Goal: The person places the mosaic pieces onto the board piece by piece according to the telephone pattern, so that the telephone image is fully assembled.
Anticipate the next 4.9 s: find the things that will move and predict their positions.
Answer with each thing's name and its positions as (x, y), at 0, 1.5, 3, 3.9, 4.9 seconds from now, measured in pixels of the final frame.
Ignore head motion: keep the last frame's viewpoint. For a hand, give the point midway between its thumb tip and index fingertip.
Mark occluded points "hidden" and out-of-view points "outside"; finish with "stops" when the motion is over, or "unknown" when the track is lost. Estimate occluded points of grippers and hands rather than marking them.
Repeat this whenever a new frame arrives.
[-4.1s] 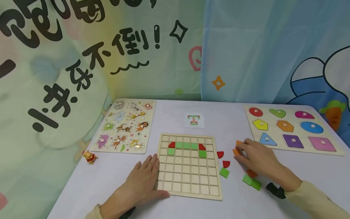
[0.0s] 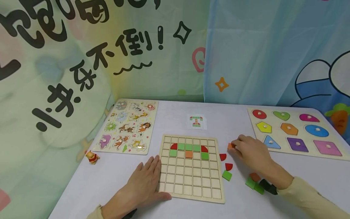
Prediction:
orange square tile: (231, 147) (188, 162) stops
orange square tile: (255, 177) (255, 177) (256, 176) (219, 169) (187, 170)
right hand: (233, 147) (195, 163) (256, 174) (221, 169) (193, 170)

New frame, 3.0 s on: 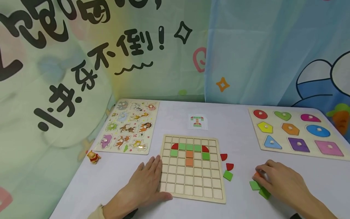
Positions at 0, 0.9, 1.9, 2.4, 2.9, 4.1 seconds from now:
orange square tile: (257, 176) (220, 169) (188, 170) stops
right hand: (257, 174) (222, 169) (194, 170) (201, 165) (232, 157) (231, 157)

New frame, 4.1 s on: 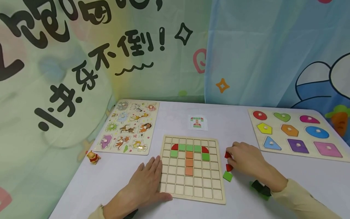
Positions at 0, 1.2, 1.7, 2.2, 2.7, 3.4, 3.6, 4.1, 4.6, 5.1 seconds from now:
red quarter-circle tile: (227, 155) (201, 166) (196, 171) stops
red quarter-circle tile: (229, 168) (229, 168) (229, 168) (229, 168) (228, 167) (228, 167) (227, 167) (227, 165) (226, 165) (223, 163)
right hand: (230, 158) (206, 170) (199, 172) (199, 171) (227, 162) (229, 167) (229, 166) (228, 167) (227, 166) (224, 165)

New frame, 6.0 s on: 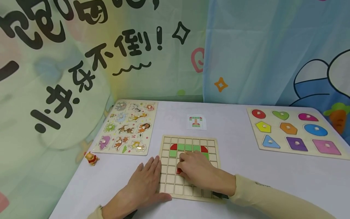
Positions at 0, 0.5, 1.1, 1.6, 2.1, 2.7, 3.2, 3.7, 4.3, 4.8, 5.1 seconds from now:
green square tile: (227, 177) (227, 177) (227, 177) (227, 177) (231, 180) (217, 178) (182, 179) stops
right hand: (186, 171) (185, 171) (202, 164) (227, 169) (230, 180) (217, 179) (186, 178) (182, 179) (182, 179) (209, 172) (233, 174)

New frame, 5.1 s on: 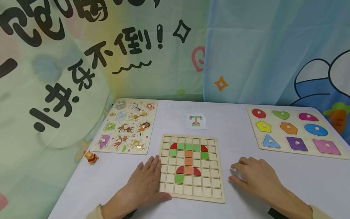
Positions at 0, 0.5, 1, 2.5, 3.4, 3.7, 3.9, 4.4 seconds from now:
green square tile: (254, 184) (254, 184) (250, 184) (187, 179) stops
right hand: (233, 174) (253, 184) (252, 186) (194, 180) (236, 174) (260, 185) (265, 192) (257, 192)

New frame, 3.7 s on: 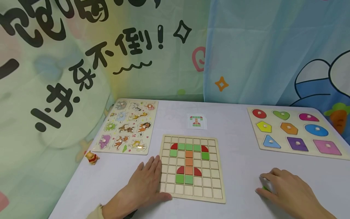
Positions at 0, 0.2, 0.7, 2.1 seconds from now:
green square tile: (266, 189) (266, 189) (258, 189) (197, 180)
right hand: (260, 185) (265, 193) (258, 192) (200, 180)

